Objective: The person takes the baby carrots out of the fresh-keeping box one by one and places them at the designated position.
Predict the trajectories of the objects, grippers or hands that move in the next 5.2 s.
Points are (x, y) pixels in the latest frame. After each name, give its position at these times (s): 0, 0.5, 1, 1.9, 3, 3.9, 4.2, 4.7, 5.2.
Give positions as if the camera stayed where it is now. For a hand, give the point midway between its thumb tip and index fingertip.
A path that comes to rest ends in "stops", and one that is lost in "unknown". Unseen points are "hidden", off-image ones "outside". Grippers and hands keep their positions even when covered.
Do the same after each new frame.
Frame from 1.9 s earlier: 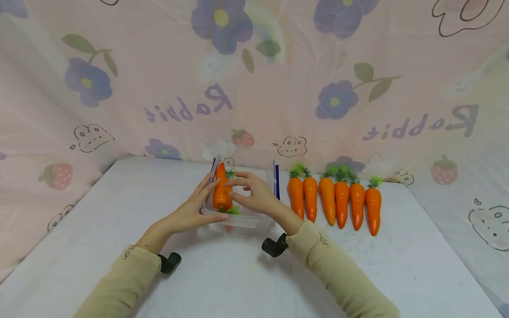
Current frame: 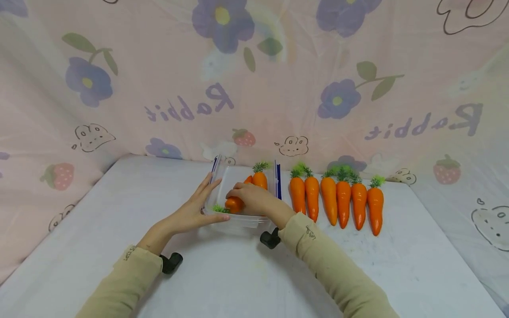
orange toy carrot with green leaves: (237, 201) (234, 187) (242, 175) (274, 167) (310, 177) (332, 183) (342, 184) (358, 188) (377, 190)
right hand: (232, 207) (228, 188) (235, 169) (268, 164) (306, 171) (331, 178) (341, 180) (356, 183) (379, 184)

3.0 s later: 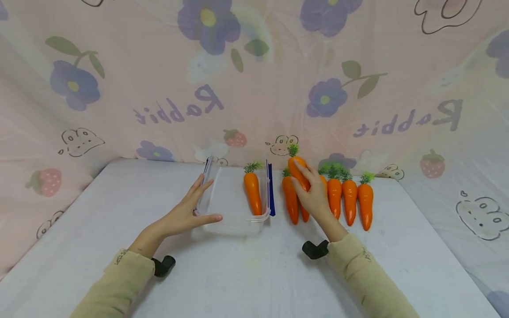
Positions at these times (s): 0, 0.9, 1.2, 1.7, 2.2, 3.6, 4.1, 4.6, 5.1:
orange toy carrot with green leaves: (300, 175) (322, 181) (332, 182) (347, 185) (366, 186) (380, 195) (379, 192) (381, 204) (381, 204)
right hand: (296, 169) (321, 176) (331, 178) (346, 180) (367, 180) (390, 192) (385, 185) (358, 171) (339, 163)

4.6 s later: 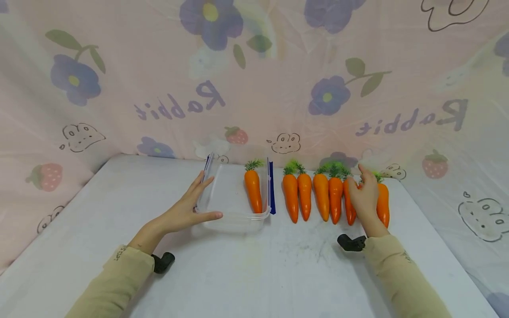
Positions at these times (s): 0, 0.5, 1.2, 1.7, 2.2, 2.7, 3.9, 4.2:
orange toy carrot with green leaves: (253, 190) (253, 190) (253, 190) (253, 190) (253, 190) (253, 190) (245, 190) (241, 193)
right hand: (360, 170) (340, 162) (311, 154) (288, 152) (264, 154) (245, 163) (237, 190) (232, 189)

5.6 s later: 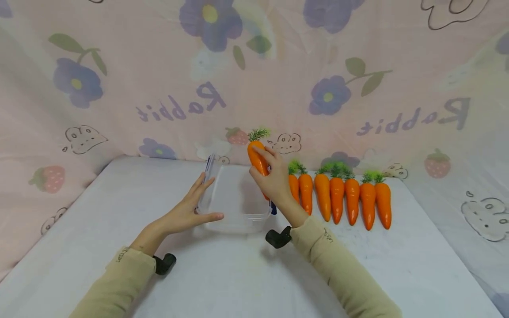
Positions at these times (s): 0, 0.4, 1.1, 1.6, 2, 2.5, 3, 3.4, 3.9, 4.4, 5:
orange toy carrot with green leaves: (258, 161) (277, 162) (298, 167) (315, 171) (326, 175) (344, 179) (363, 186) (378, 188) (394, 190) (402, 195) (398, 200)
right hand: (256, 157) (274, 158) (297, 162) (314, 166) (326, 169) (344, 173) (364, 180) (382, 181) (400, 186) (408, 193) (407, 198)

